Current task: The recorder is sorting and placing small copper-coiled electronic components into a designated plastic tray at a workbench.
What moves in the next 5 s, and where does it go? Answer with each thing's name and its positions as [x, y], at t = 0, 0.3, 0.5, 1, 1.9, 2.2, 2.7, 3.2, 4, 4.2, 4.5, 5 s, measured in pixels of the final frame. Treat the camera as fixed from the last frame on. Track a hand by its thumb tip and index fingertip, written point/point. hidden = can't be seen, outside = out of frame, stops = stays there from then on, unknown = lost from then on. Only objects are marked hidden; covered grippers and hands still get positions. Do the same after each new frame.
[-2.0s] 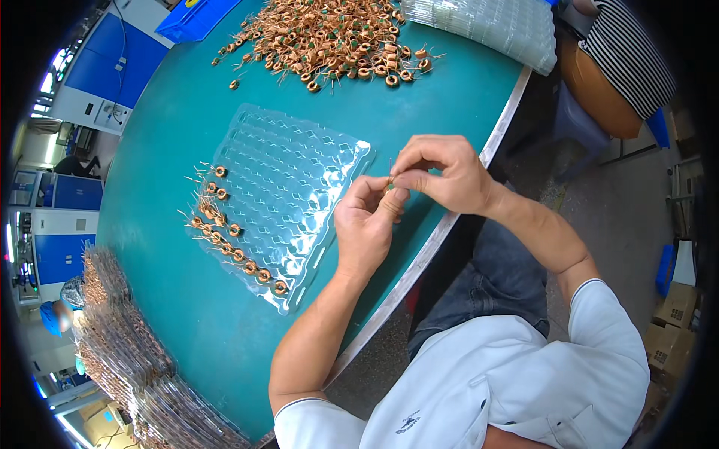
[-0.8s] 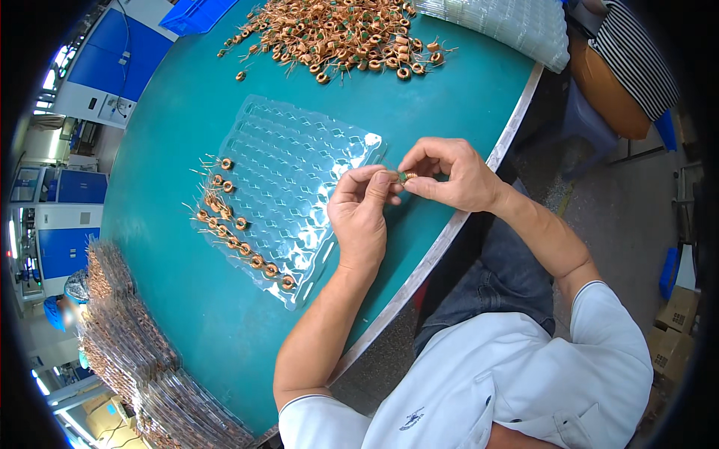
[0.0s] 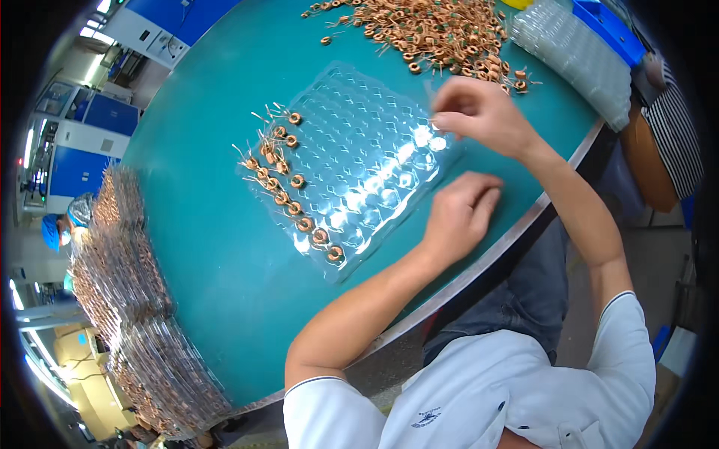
copper wire coil with leads: [436, 123] [313, 119] [309, 128] [314, 124] stops
copper wire coil with leads: hidden hidden hidden hidden [529, 178] [525, 193] [534, 174] [533, 183] [537, 183] [537, 180] stops
left hand: [496, 191]/[497, 182] [487, 198]/[489, 192] [484, 192]/[489, 184] [505, 187]/[507, 181] [513, 167]/[515, 167] [511, 168]/[513, 171] [516, 167]/[519, 171] [522, 192]/[521, 185] [512, 194]/[528, 185] [511, 192]/[521, 181] [520, 186]/[518, 174] [514, 177]/[515, 167]
right hand: [438, 122]/[438, 115] [304, 124]/[304, 115] [299, 128]/[296, 121] [438, 69]/[442, 63] [530, 190]/[523, 172] [529, 207]/[523, 185] [531, 188]/[529, 172] [530, 199]/[527, 182] [536, 199]/[533, 185] [538, 196]/[535, 180] [536, 192]/[536, 176] [533, 189]/[533, 174]

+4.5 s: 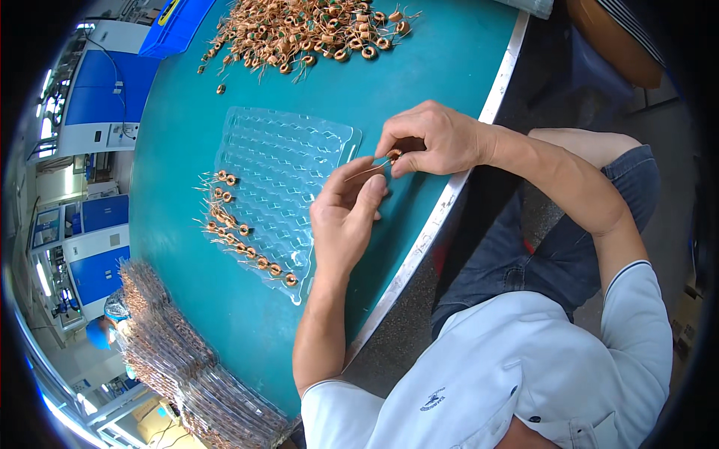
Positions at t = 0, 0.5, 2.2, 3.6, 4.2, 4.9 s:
copper wire coil with leads: [394, 155] [393, 153] [393, 158] [402, 127] [401, 114] [411, 133]
left hand: [371, 178]/[373, 160] [354, 176]/[356, 160] [334, 178]/[344, 187] [394, 135]/[402, 127] [410, 112]/[401, 96] [428, 141]/[428, 133]
right hand: [396, 174]/[387, 156] [391, 172]/[384, 154] [386, 179]/[376, 162] [422, 130]/[423, 116] [423, 117]/[424, 90] [407, 111]/[398, 105]

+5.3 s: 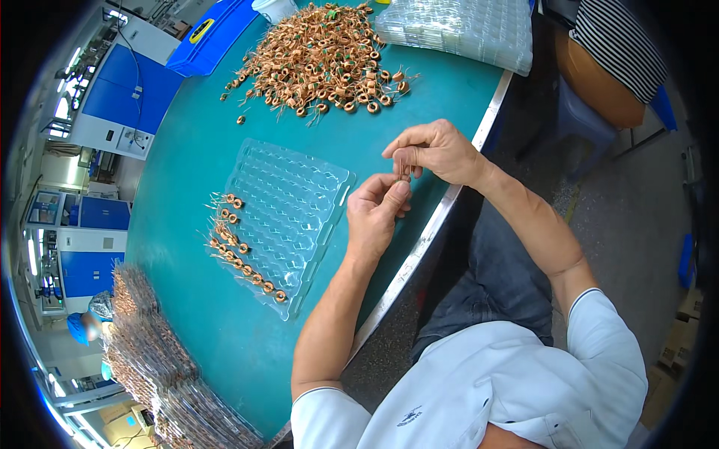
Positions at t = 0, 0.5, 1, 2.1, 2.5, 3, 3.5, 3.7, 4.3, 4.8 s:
copper wire coil with leads: [403, 180] [392, 168] [285, 153] [236, 184] stops
copper wire coil with leads: hidden hidden hidden hidden hidden [400, 201] [407, 188] [401, 160] [405, 174] [411, 174]
copper wire coil with leads: hidden hidden hidden [328, 132] [365, 135] [375, 166] [382, 160] [384, 159] stops
left hand: [406, 182]/[408, 182] [390, 174]/[394, 170] [365, 197]/[364, 184] [373, 187]/[375, 178] [353, 172]/[346, 154] [358, 171]/[344, 160] [369, 169]/[367, 156] [377, 173]/[379, 157] [404, 185]/[402, 187] [407, 188]/[404, 187]
right hand: [394, 156]/[387, 157] [397, 141]/[393, 136] [244, 162]/[252, 165] [314, 129]/[310, 125] [353, 130]/[348, 129] [399, 178]/[394, 159] [412, 197]/[411, 184] [404, 168]/[402, 156] [403, 193]/[397, 176] [412, 192]/[404, 175]

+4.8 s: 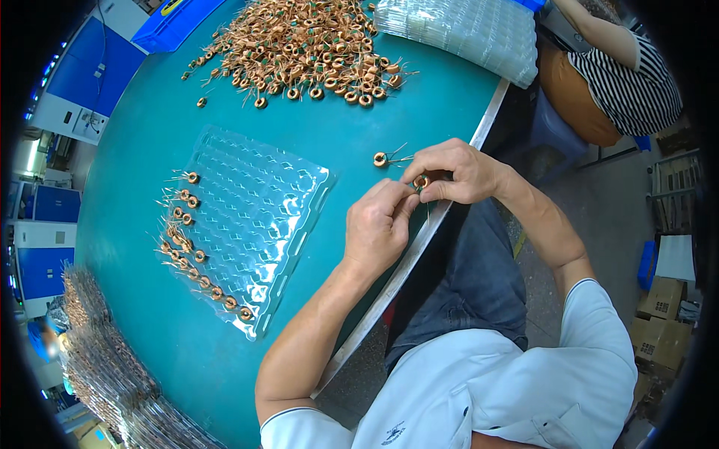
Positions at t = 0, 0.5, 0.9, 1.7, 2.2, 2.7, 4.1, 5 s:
copper wire coil with leads: [420, 182] [430, 176] [437, 156] [425, 173] [444, 137] [408, 163] [415, 186] [416, 183]
left hand: [415, 198]/[411, 197] [412, 198]/[409, 198] [423, 179]/[413, 164] [401, 180]/[399, 184] [368, 168]/[360, 150] [406, 188]/[400, 178] [420, 196]/[421, 194] [428, 196]/[421, 173]
right hand: [421, 203]/[412, 182] [429, 196]/[424, 175] [435, 176]/[436, 148] [424, 193]/[427, 170] [437, 155]/[446, 133] [414, 167]/[417, 175] [421, 204]/[422, 187] [418, 195]/[427, 170]

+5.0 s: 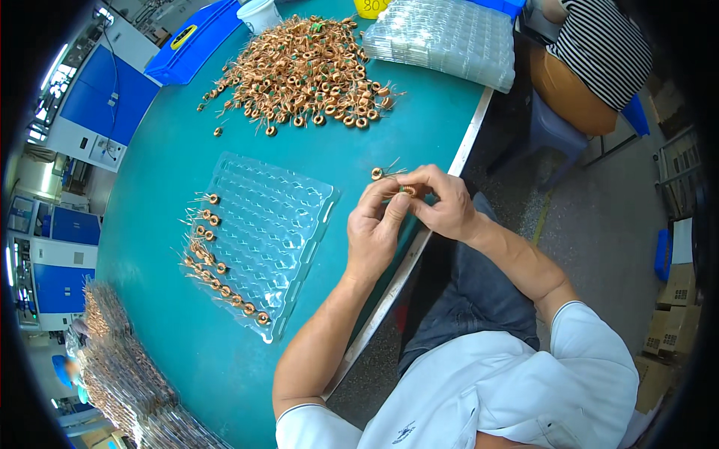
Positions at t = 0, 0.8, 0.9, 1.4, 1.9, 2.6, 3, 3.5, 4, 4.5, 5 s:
copper wire coil with leads: [408, 192] [388, 195] [378, 192] [257, 156] [219, 183] stops
copper wire coil with leads: [376, 173] [376, 173] [376, 173] [376, 173] [376, 173] [401, 166] [407, 183] [412, 178] [412, 170] [415, 186] [416, 188]
left hand: [407, 197]/[402, 180] [392, 195]/[388, 191] [379, 189]/[377, 187] [357, 211]/[356, 200] [359, 209]/[360, 201] [382, 185]/[379, 181] [404, 193]/[398, 187] [397, 196]/[398, 189] [404, 207]/[393, 175] [400, 197]/[392, 183] [398, 195]/[397, 189]
right hand: [400, 198]/[404, 176] [385, 162]/[378, 159] [386, 164]/[382, 153] [213, 163]/[224, 167] [211, 172]/[213, 167] [395, 167]/[383, 166] [410, 184]/[398, 175] [410, 178]/[400, 175] [409, 172]/[401, 163] [410, 186]/[408, 179] [413, 186]/[411, 179]

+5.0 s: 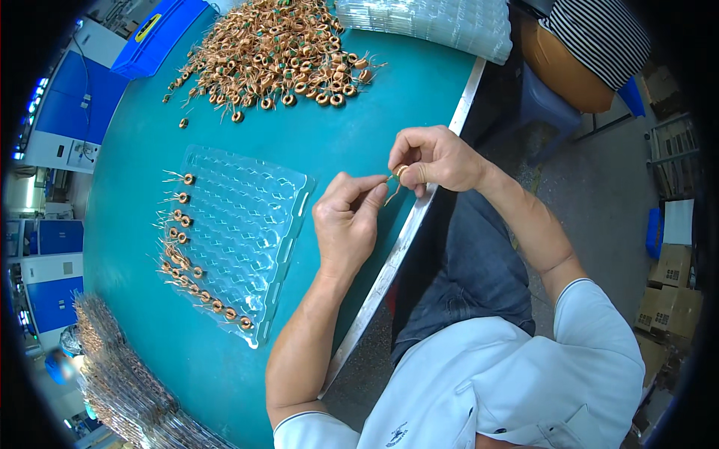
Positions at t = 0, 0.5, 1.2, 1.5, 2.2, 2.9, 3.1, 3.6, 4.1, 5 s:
copper wire coil with leads: [401, 173] [402, 162] [401, 182] [400, 174] [377, 187] [381, 185] [385, 190] [355, 176] [358, 179] [273, 145]
left hand: [382, 188]/[380, 181] [387, 184]/[378, 164] [375, 180]/[371, 180] [364, 172]/[363, 174] [390, 189]/[380, 174] [396, 192]/[384, 188] [399, 197]/[386, 192] [367, 174]/[359, 166] [368, 181]/[363, 170] [350, 181]/[348, 167]
right hand: [398, 177]/[397, 168] [397, 168]/[389, 159] [398, 201]/[399, 182] [393, 188]/[398, 171] [389, 160]/[383, 149] [379, 166]/[373, 160] [379, 180]/[380, 178] [382, 154]/[377, 142] [367, 164]/[371, 166] [289, 141]/[285, 131]

